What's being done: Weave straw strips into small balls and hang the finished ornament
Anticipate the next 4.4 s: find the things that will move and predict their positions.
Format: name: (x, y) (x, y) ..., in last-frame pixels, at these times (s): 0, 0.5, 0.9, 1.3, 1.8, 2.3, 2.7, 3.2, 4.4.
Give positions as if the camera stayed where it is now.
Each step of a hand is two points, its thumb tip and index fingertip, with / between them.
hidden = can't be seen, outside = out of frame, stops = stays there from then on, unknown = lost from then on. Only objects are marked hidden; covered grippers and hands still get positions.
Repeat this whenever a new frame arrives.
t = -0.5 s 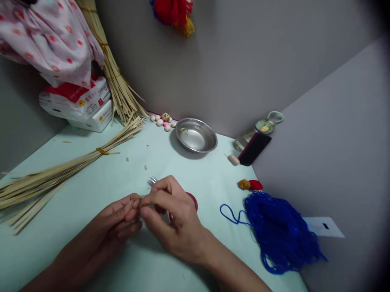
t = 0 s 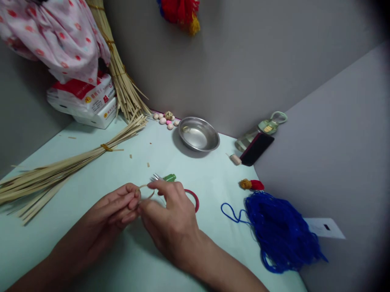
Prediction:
small straw strip ring: (146, 192) (166, 228) (145, 194) (147, 193) (146, 192) (144, 190) (146, 188) (162, 226) (143, 189)
left hand: (141, 203)/(134, 194) (161, 229)/(153, 238) (143, 196)/(135, 201) (146, 198)/(138, 202) (153, 225)/(154, 240) (139, 196)/(134, 197) (143, 193)/(137, 196) (157, 227)/(152, 242) (139, 192)/(137, 195)
right hand: (146, 208)/(138, 209) (146, 194)/(158, 208) (151, 189)/(150, 190) (150, 193)/(147, 199) (141, 211)/(155, 214) (153, 187)/(151, 190) (142, 198)/(142, 201) (146, 198)/(159, 205) (145, 202)/(138, 202)

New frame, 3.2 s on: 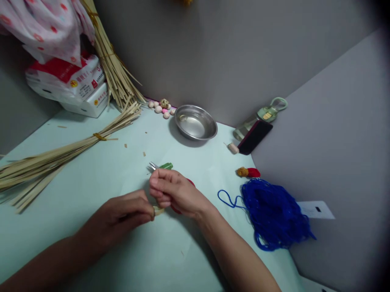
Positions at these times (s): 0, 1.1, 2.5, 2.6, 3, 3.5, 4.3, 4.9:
small straw strip ring: (158, 211) (138, 177) (139, 173) (137, 176) stops
left hand: (153, 211)/(148, 226) (133, 179)/(132, 182) (135, 178)/(131, 183) (136, 180)/(135, 184) (151, 214)/(152, 225) (130, 178)/(127, 185) (133, 177)/(130, 185) (138, 179)/(131, 184)
right hand: (140, 183)/(154, 191) (140, 189)/(133, 189) (137, 190)/(137, 193) (130, 202)/(127, 205) (134, 203)/(147, 205) (140, 179)/(139, 178) (139, 191)/(142, 192) (130, 202)/(130, 205)

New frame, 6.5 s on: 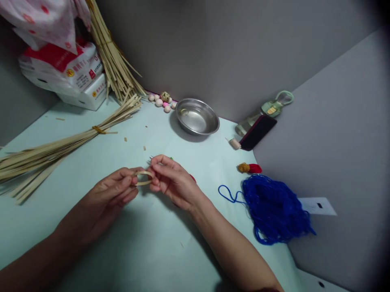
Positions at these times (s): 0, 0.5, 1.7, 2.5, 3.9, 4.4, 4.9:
small straw strip ring: (143, 178) (133, 176) hidden (148, 188) (148, 179) (146, 194) (139, 186)
right hand: (150, 163)/(153, 168) (138, 178)/(135, 173) (145, 175)/(150, 178) (143, 190)/(155, 191) (141, 186)/(153, 184) (134, 202)/(146, 201) (137, 196)/(139, 206)

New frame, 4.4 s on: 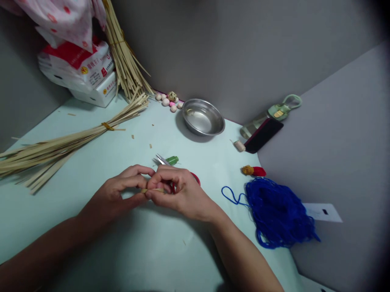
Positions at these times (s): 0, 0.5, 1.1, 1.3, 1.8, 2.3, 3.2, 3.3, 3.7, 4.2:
small straw strip ring: (152, 191) (145, 182) (152, 175) (148, 180) (148, 198) (141, 211) (158, 172) (158, 172) (145, 187) (154, 189)
left hand: (148, 191)/(152, 193) (147, 178)/(151, 176) (149, 182)/(147, 168) (148, 182)/(143, 180) (142, 203)/(138, 211) (145, 191)/(139, 199) (148, 216)/(147, 216) (145, 207)/(141, 208) (143, 185)/(141, 189) (144, 185)/(148, 191)
right hand: (142, 197)/(153, 197) (144, 192)/(145, 202) (145, 180)/(155, 181) (141, 188)/(151, 186) (147, 211)/(152, 196) (140, 226)/(146, 214) (155, 174)/(160, 175) (155, 174)/(160, 175) (135, 192)/(146, 190) (144, 191)/(145, 195)

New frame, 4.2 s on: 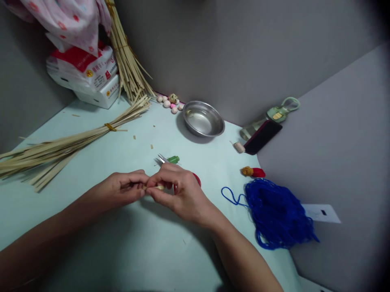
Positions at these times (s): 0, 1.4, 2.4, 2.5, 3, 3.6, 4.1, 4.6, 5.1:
small straw strip ring: (155, 187) (154, 175) (137, 199) (135, 202) (151, 175) (145, 182) (149, 183) (144, 184) (155, 172)
left hand: (146, 184)/(149, 190) (151, 187)/(155, 172) (149, 182)/(148, 191) (146, 176)/(145, 183) (145, 170)/(141, 182) (154, 187)/(146, 187) (147, 183)/(150, 188) (147, 173)/(153, 179) (145, 180)/(143, 188)
right hand: (146, 189)/(147, 193) (153, 177)/(160, 176) (129, 213)/(135, 218) (132, 205)/(142, 208) (144, 178)/(152, 184) (142, 187)/(151, 190) (146, 186)/(153, 192) (143, 190)/(145, 195) (151, 175)/(155, 182)

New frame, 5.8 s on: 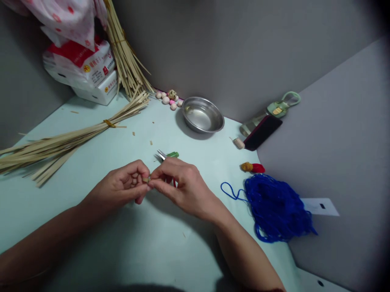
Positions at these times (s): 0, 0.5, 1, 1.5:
small straw strip ring: (147, 180) (150, 176) (155, 167) (147, 176)
left hand: (152, 185)/(143, 185) (152, 176)/(155, 178) (150, 186)/(147, 190) (152, 179)/(148, 174)
right hand: (143, 180)/(151, 188) (149, 178)/(153, 186) (152, 168)/(158, 174) (147, 176)/(152, 185)

